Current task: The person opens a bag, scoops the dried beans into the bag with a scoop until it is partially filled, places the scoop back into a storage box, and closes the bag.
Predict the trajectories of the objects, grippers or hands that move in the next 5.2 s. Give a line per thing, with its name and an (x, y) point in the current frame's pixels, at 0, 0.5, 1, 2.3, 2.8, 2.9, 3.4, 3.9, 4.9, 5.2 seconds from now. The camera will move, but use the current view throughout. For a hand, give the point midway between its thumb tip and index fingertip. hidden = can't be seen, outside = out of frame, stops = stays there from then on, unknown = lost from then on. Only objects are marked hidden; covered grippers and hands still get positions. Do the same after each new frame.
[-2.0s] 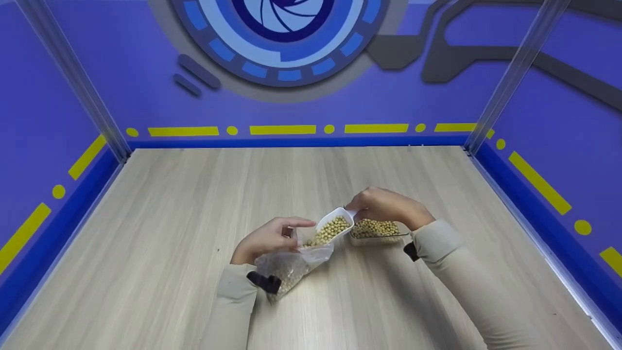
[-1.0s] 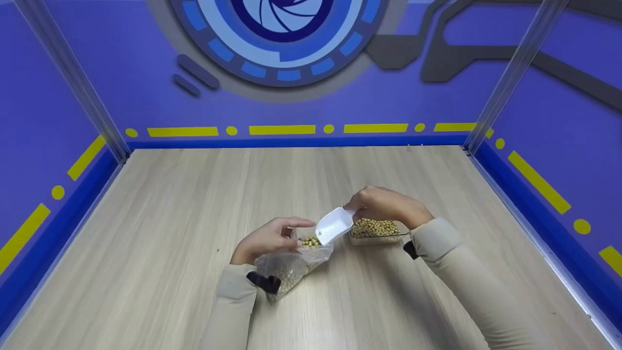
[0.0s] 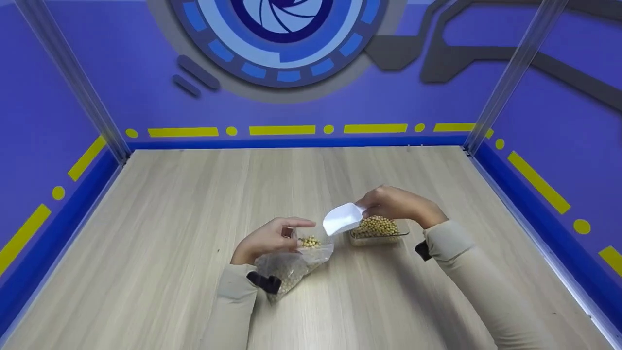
white plastic scoop: (344, 219) (370, 216) (385, 213) (394, 219) (393, 220) (393, 220) (390, 221) (386, 223) (374, 227) (372, 225)
right hand: (364, 219) (387, 214) (403, 211) (408, 213) (407, 216) (407, 218) (404, 220) (399, 225) (392, 231) (391, 230)

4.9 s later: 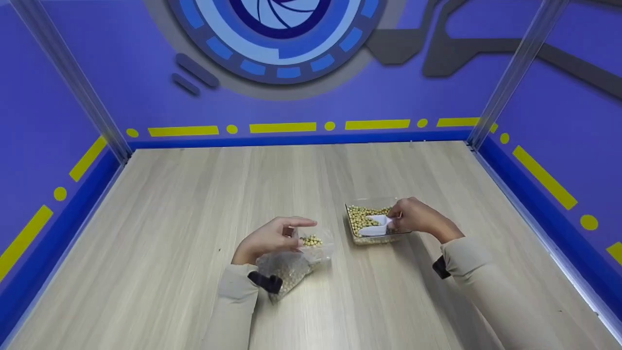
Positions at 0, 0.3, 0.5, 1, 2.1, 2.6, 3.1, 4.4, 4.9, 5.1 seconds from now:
white plastic scoop: (376, 225) (374, 223) (373, 221) (373, 220) (373, 219) (374, 218) (374, 217) (367, 209) (355, 213) (349, 215)
right hand: (395, 229) (393, 228) (391, 226) (390, 223) (391, 216) (392, 216) (392, 216) (385, 209) (373, 211) (368, 213)

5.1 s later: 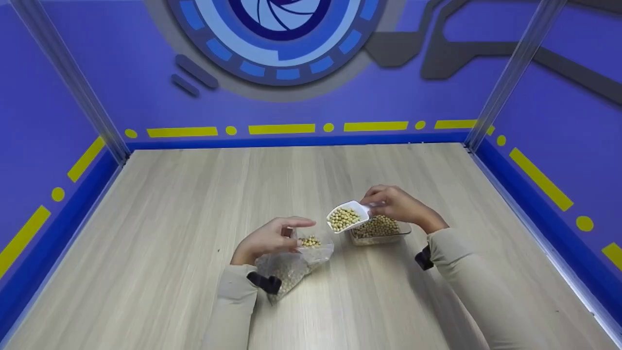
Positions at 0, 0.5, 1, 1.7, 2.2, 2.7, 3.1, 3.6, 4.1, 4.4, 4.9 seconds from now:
white plastic scoop: (348, 216) (336, 226) (332, 228) (330, 229) (331, 229) (330, 229) (329, 227) (330, 221) (331, 217) (332, 218) (338, 213)
right hand: (367, 214) (356, 221) (351, 223) (349, 223) (348, 224) (349, 224) (349, 222) (350, 216) (350, 212) (350, 212) (358, 209)

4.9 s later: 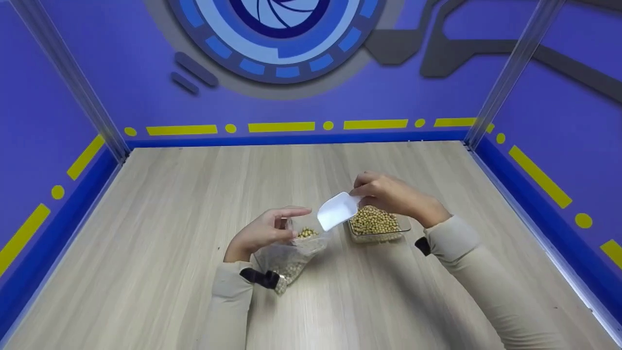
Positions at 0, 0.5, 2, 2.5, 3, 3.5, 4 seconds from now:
white plastic scoop: (338, 210) (367, 204) (390, 205) (386, 205) (383, 208) (375, 212) (371, 218)
right hand: (358, 206) (386, 202) (404, 202) (400, 202) (398, 205) (388, 209) (386, 214)

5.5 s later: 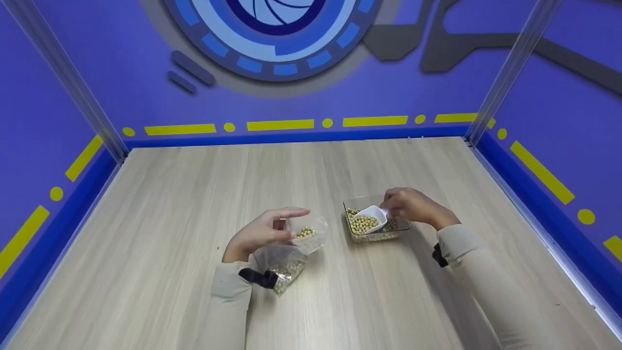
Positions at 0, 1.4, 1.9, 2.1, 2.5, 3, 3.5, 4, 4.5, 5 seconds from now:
white plastic scoop: (369, 220) (373, 215) (373, 213) (372, 213) (370, 208) (356, 206) (341, 211) (332, 218) stops
right hand: (387, 217) (389, 212) (389, 212) (389, 211) (388, 206) (375, 204) (361, 208) (353, 215) stops

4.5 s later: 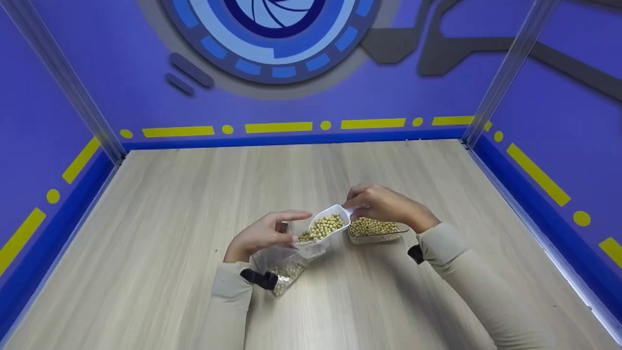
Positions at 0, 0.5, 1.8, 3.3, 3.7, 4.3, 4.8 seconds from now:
white plastic scoop: (330, 222) (330, 221) (335, 217) (393, 215) (393, 218) (392, 216) (387, 220)
right hand: (350, 219) (350, 219) (356, 214) (409, 210) (407, 214) (407, 211) (407, 222)

